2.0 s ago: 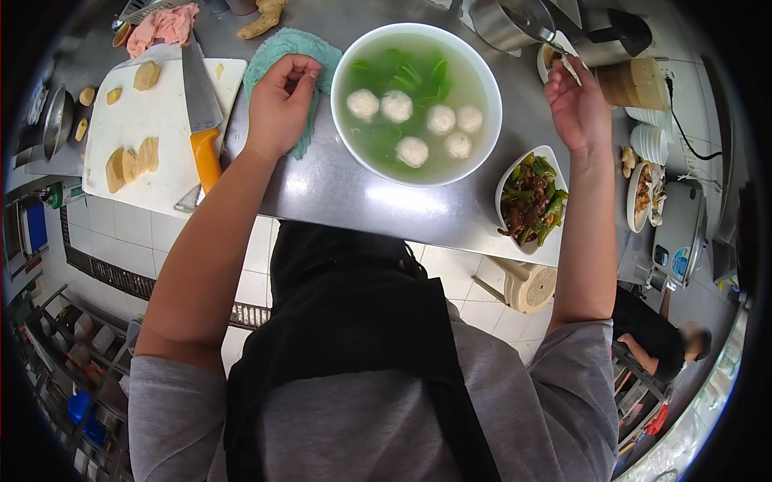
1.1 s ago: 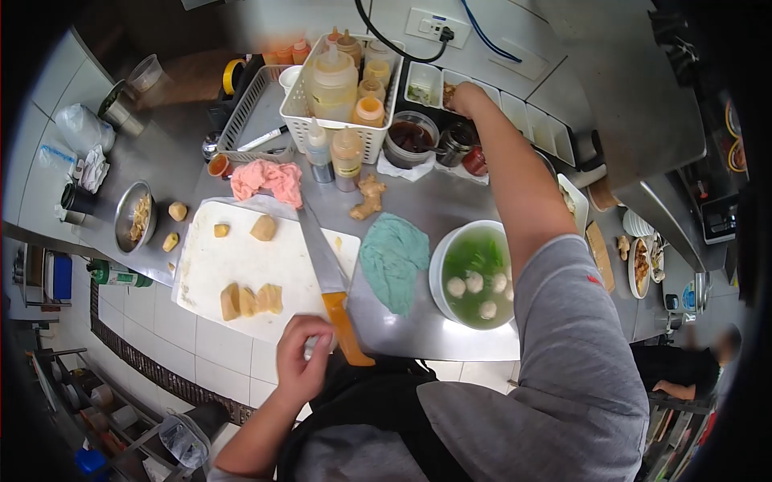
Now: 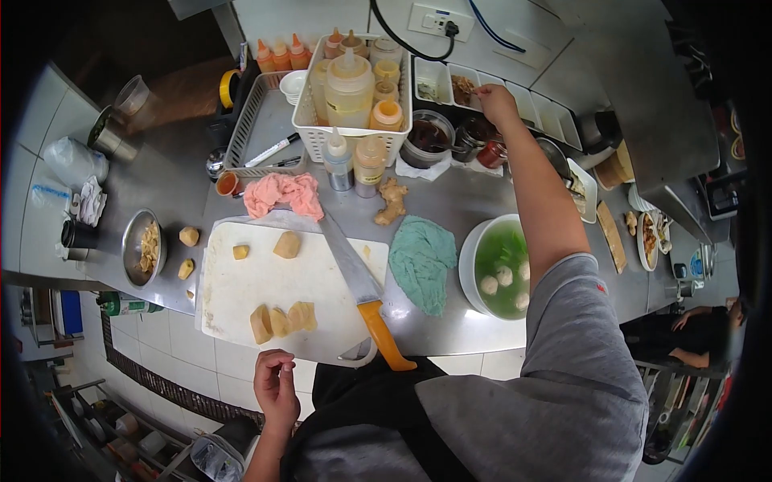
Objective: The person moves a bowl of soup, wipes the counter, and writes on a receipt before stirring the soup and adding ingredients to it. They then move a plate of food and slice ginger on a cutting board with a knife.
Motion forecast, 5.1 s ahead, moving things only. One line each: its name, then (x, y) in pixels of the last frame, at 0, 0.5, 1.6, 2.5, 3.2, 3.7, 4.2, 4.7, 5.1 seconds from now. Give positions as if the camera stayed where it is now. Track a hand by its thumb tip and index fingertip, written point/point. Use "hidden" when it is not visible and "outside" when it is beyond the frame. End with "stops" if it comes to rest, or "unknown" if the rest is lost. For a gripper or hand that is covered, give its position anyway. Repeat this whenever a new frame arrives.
white rectangular scallion container: (432, 81) (432, 81) (431, 76) (464, 78) (516, 262) (538, 273) (529, 187) (448, 78) (439, 83)
small metal spoon: hidden hidden hidden hidden (553, 274) (564, 305) (543, 227) hidden hidden
long metal condiment spoon: (470, 90) (537, 144) hidden hidden (579, 173) (579, 173) hidden hidden hidden
left hand: (288, 362)/(290, 359) (310, 350)/(315, 346) (435, 102)/(434, 100) (458, 106)/(462, 93) (476, 273)/(511, 275) (500, 289)/(529, 304) (515, 251)/(513, 222) (462, 104)/(445, 84) (498, 147)/(490, 127)
right hand: (476, 92)/(476, 92) (544, 148)/(538, 139) (437, 98)/(444, 94) (581, 222)/(569, 218) (557, 295)/(558, 283) (569, 326)/(570, 316) (598, 291)/(617, 260) (601, 317)/(606, 302) (555, 307)/(559, 288)

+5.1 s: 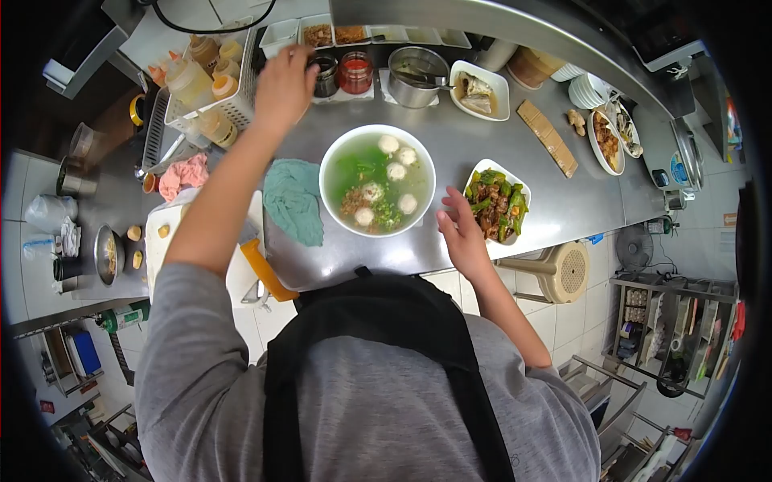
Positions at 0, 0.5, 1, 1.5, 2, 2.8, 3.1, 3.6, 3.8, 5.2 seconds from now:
round white bowl of meatball soup: (378, 181) (378, 181) (370, 174) (249, 231) (119, 322) (52, 273) (56, 241) (78, 204) (83, 201) (91, 198)
left hand: (314, 70)/(304, 56) (331, 139)/(340, 146) (293, 144)/(313, 131) (147, 239)/(177, 203) (74, 337)/(87, 310) (34, 289)/(42, 278) (39, 254)/(47, 245) (64, 212)/(70, 206) (65, 210)/(71, 205) (74, 263)/(71, 266)
right hand: (439, 214)/(446, 192) (429, 190)/(414, 194) (435, 169)/(416, 175) (315, 192)/(306, 205) (117, 295)/(136, 290) (47, 243)/(61, 252) (54, 215)/(67, 225) (75, 184)/(86, 197) (86, 178)/(95, 192) (480, 262)/(476, 256)

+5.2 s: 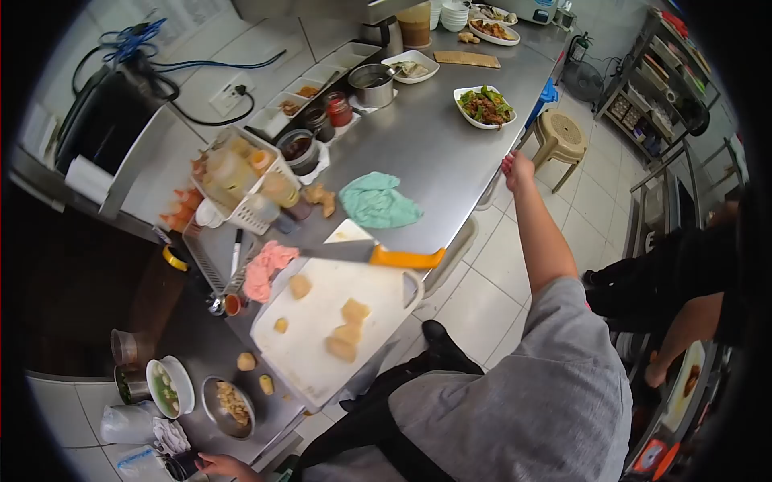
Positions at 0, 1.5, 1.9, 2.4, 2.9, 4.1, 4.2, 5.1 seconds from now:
square white dish of beef and green peppers: (485, 107) (485, 107) (485, 107) (386, 162) (385, 164) (386, 164) (387, 164) (358, 145)
metal tongs: (382, 76) (401, 84) (436, 149) (404, 86) (418, 107) (394, 117) (394, 68) (384, 74)
long metal condiment spoon: hidden hidden hidden (326, 78) (326, 78) (326, 78) (326, 78) (324, 99)
left hand: (196, 451)/(194, 459) (360, 220)/(349, 212) (368, 184)/(360, 185) (373, 178)/(367, 175) (370, 184)/(360, 181) (363, 180)/(354, 179) (363, 182)/(353, 179) (349, 166)/(333, 164)
right hand: (512, 148)/(507, 149) (421, 90)/(421, 86) (445, 150)/(443, 159) (409, 91)/(414, 85) (424, 101)/(425, 93) (405, 107)/(405, 96) (396, 76)/(399, 65) (327, 79)/(329, 89)

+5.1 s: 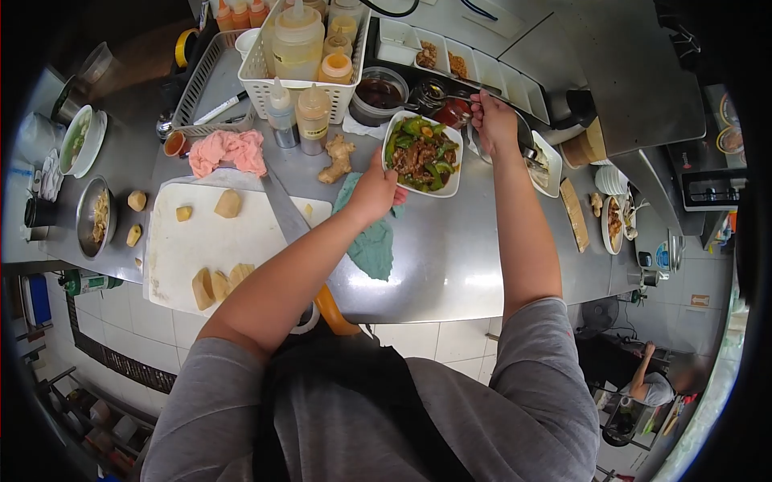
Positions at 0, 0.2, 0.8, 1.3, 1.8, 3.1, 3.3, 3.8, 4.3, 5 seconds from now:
square white dish of beef and green peppers: (423, 154) (424, 154) (420, 161) (348, 203) (390, 209) (392, 219) (391, 219) (393, 219) (411, 237) (258, 221)
green cloth: (370, 235) (370, 235) (370, 235) (370, 235) (393, 260) (444, 258) (452, 263) (444, 265) (454, 202) (412, 219)
long metal condiment spoon: (456, 96) (465, 105) (473, 97) (479, 90) hidden hidden hidden hidden hidden hidden
left hand: (391, 172)/(384, 149) (393, 169)/(389, 147) (383, 178)/(383, 154) (294, 224)/(299, 193) (346, 228)/(346, 204) (363, 242)/(360, 224) (364, 245)/(358, 225) (364, 242)/(357, 219) (364, 240)/(367, 221) (218, 253)/(226, 221)
right hand: (482, 89)/(470, 97) (497, 108)/(483, 114) (460, 76)/(463, 69) (411, 205)/(409, 202) (445, 234)/(448, 228) (448, 234)/(439, 234) (468, 242)/(454, 234) (429, 271)/(451, 254) (458, 215)/(439, 211) (439, 239)/(463, 216)

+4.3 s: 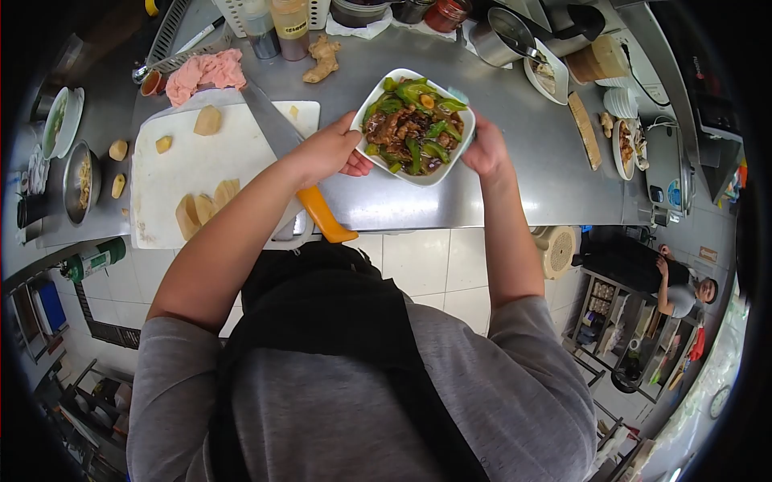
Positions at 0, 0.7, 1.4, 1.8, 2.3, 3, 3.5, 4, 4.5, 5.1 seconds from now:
square white dish of beef and green peppers: (413, 127) (241, 104) (29, 203) (75, 101) (97, 84) stops
green cloth: (458, 96) (410, 115) stops
left hand: (359, 133)/(362, 118) (192, 158)/(202, 127) (24, 229)/(31, 215) (62, 136)/(71, 125) (86, 110)/(96, 105) (43, 149)/(45, 150) (38, 212)/(36, 193) (107, 273)/(105, 261) (78, 265)/(74, 253) (74, 245)/(74, 240)
right hand: (463, 109)/(442, 106) (445, 121)/(470, 98) (98, 212)/(98, 184) (65, 193)/(69, 164) (98, 282)/(98, 270) (116, 375)/(119, 372) (164, 378)/(174, 385) (217, 286)/(218, 270) (120, 133)/(124, 100) (181, 121)/(188, 90)

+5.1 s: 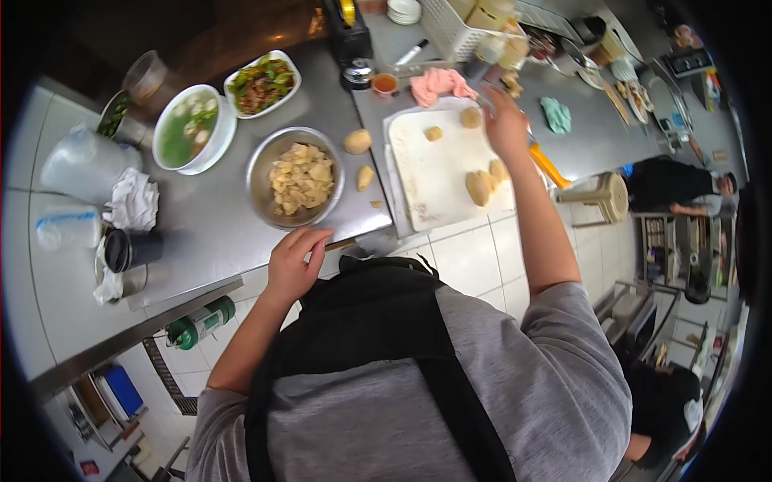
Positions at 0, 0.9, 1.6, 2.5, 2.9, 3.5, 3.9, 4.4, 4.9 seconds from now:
left hand: (324, 242)/(330, 233) (484, 244)/(491, 231) (493, 262)/(504, 252) (476, 247)/(480, 239) (493, 239)/(484, 230) (482, 223)/(486, 193) (483, 225)/(484, 194) (481, 213)/(470, 190) (472, 210)/(469, 189)
right hand: (483, 111)/(485, 91) (485, 242)/(484, 238) (506, 203)/(497, 200) (524, 193)/(504, 185) (512, 194)/(493, 186) (476, 209)/(471, 206) (518, 195)/(512, 188) (531, 186)/(519, 177) (536, 199)/(525, 191)

